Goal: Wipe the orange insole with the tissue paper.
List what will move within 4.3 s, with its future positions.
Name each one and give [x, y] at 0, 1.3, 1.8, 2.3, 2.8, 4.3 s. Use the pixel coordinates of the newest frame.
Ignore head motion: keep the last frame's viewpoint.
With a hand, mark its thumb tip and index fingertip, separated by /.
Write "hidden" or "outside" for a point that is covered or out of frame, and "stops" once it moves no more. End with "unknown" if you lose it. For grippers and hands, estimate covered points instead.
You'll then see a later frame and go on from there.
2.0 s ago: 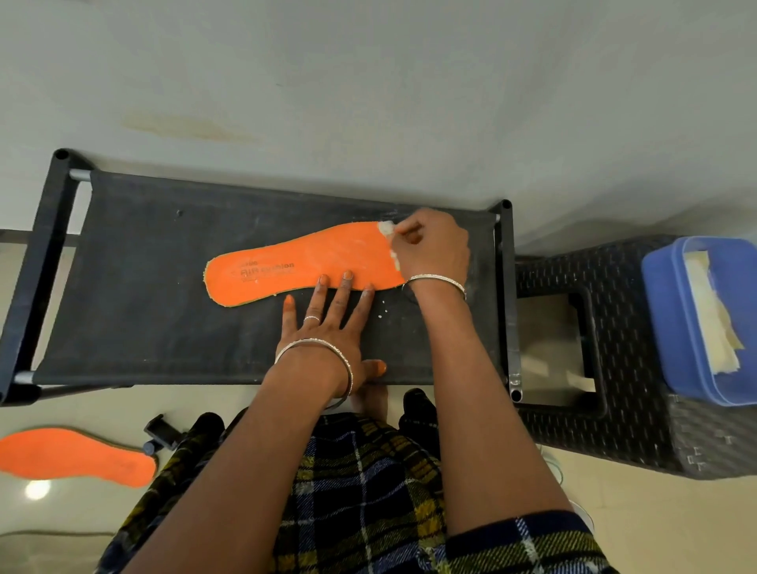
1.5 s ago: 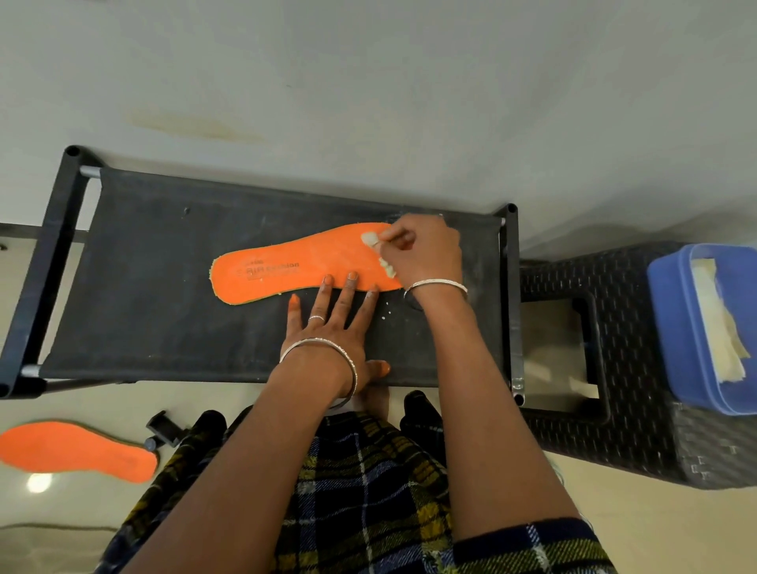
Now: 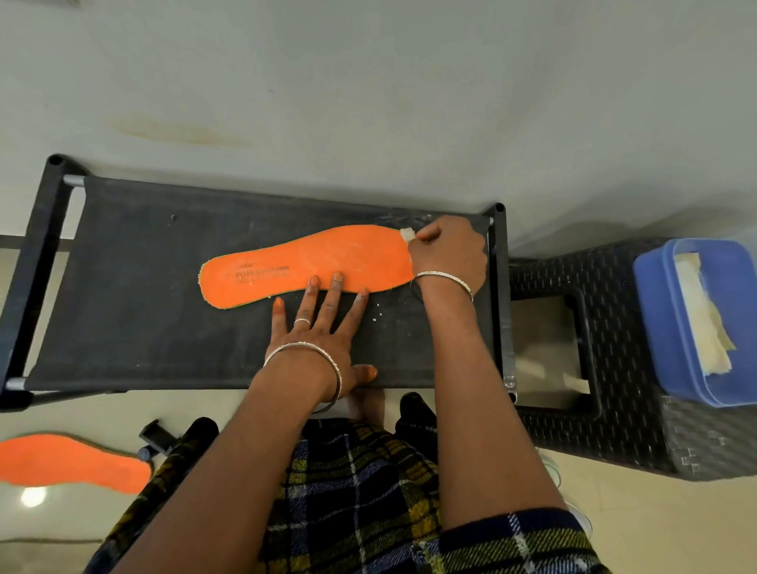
small crumpled white tissue paper: [407, 236] [416, 258] [402, 260] [363, 276] [363, 271] [381, 239]
right hand: [424, 238]/[417, 232] [417, 255]/[418, 253] [404, 264]/[402, 259] [371, 277]/[369, 271] [367, 270]/[368, 267] [391, 240]/[386, 238]

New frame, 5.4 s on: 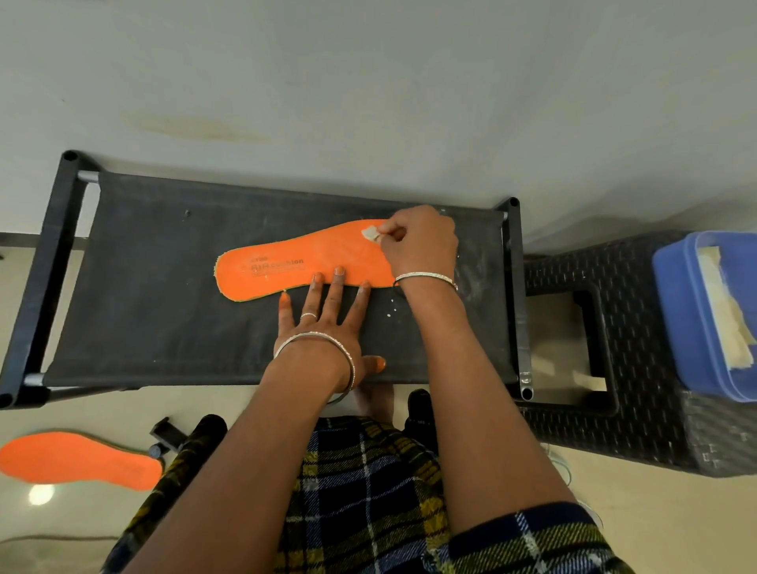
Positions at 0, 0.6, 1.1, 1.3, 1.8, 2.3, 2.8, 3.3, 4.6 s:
small crumpled white tissue paper: [371, 234] [383, 236] [406, 239] [383, 239] [375, 233] [378, 227] [389, 226] [403, 227] [392, 230]
left hand: [381, 358]/[364, 279] [382, 352]/[363, 277] [392, 341]/[356, 271] [401, 338]/[365, 270] [400, 345]/[366, 272] [403, 346]/[367, 271] [395, 352]/[368, 273] [390, 351]/[365, 274] [384, 352]/[364, 275]
right hand: [385, 235]/[377, 228] [399, 239]/[385, 225] [428, 236]/[415, 229] [398, 243]/[384, 235] [388, 234]/[378, 231] [391, 227]/[383, 221] [399, 224]/[394, 222] [413, 227]/[407, 228] [400, 227]/[398, 225]

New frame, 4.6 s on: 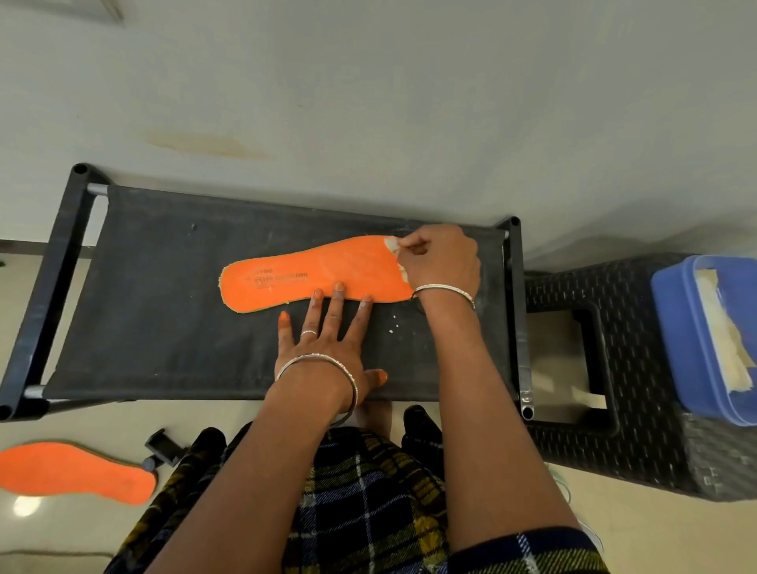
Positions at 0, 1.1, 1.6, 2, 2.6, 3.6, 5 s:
small crumpled white tissue paper: [393, 247] [393, 247] [379, 249] [395, 248] [351, 277] [365, 258] [350, 252]
left hand: [383, 369]/[364, 292] [371, 367]/[348, 290] [370, 365]/[348, 289] stops
right hand: [401, 245]/[399, 243] [403, 246]/[396, 243] [397, 247]/[393, 239] [398, 247]/[405, 244] [357, 274]/[360, 270] [365, 252]/[369, 252] [364, 245]/[357, 240]

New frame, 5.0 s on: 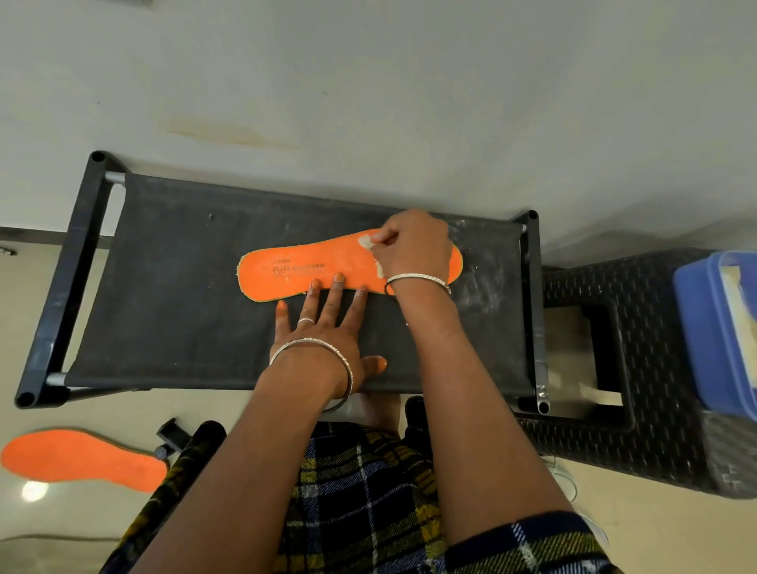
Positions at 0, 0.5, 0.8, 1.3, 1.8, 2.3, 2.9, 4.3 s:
small crumpled white tissue paper: [367, 244] [360, 249] [384, 241] [389, 238] [385, 235] [387, 234] [358, 238] [391, 234]
right hand: [382, 238]/[374, 233] [365, 240]/[366, 239] [395, 239]/[390, 234] [405, 237]/[398, 231] [404, 238]/[390, 229] [408, 236]/[396, 230] [385, 239]/[379, 235] [413, 232]/[401, 225]

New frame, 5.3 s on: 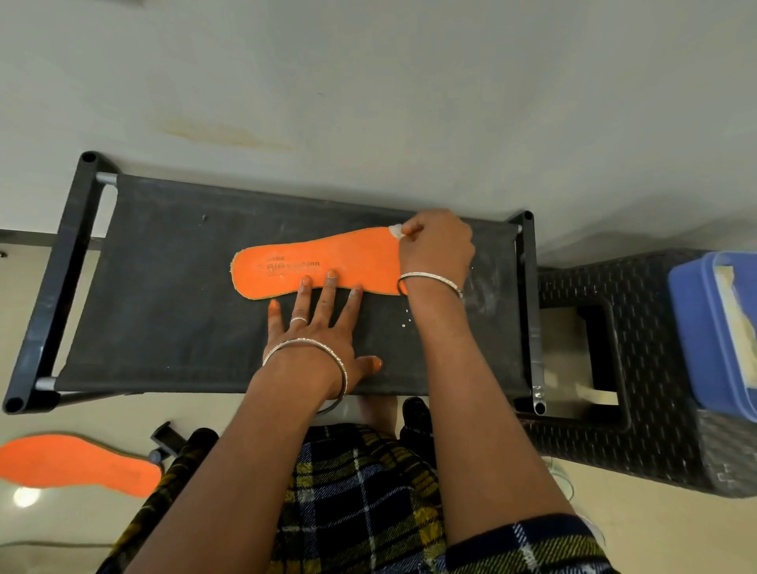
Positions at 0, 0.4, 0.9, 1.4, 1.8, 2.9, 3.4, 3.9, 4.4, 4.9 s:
small crumpled white tissue paper: [396, 232] [419, 236] [415, 238] [410, 236] [402, 224] [422, 230] [406, 237] [410, 244] [393, 238] [377, 236]
right hand: [420, 232]/[407, 224] [440, 236]/[431, 229] [432, 238]/[430, 232] [421, 238]/[416, 230] [403, 229]/[398, 210] [433, 239]/[427, 229] [420, 229]/[425, 227] [417, 236]/[438, 233] [397, 230]/[410, 229] [388, 233]/[388, 231]

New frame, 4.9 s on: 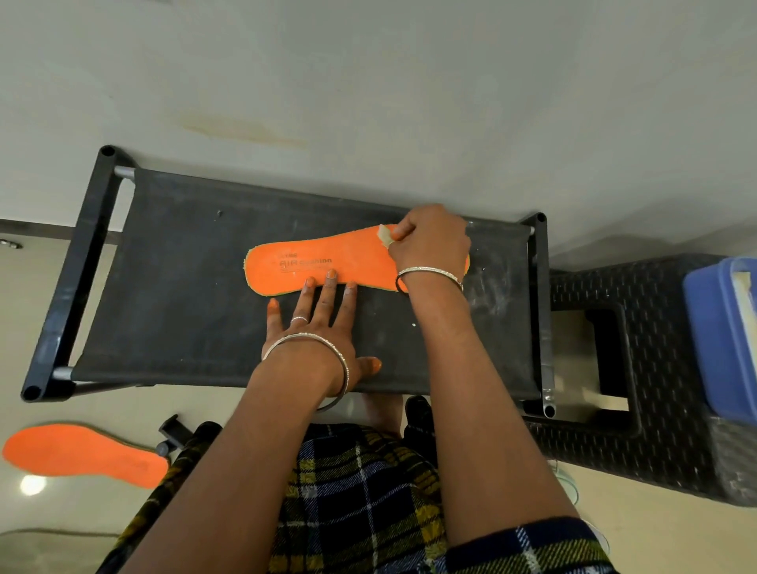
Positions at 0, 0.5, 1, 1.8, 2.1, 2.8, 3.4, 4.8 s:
small crumpled white tissue paper: [386, 236] [383, 245] [367, 257] [372, 243] [368, 252] [344, 251] [356, 243] [334, 239]
right hand: [397, 232]/[397, 230] [386, 241]/[398, 237] [373, 250]/[382, 244] [381, 237]/[385, 234] [369, 245]/[376, 243] [350, 250]/[349, 249] [355, 237]/[362, 239] [346, 242]/[339, 239]

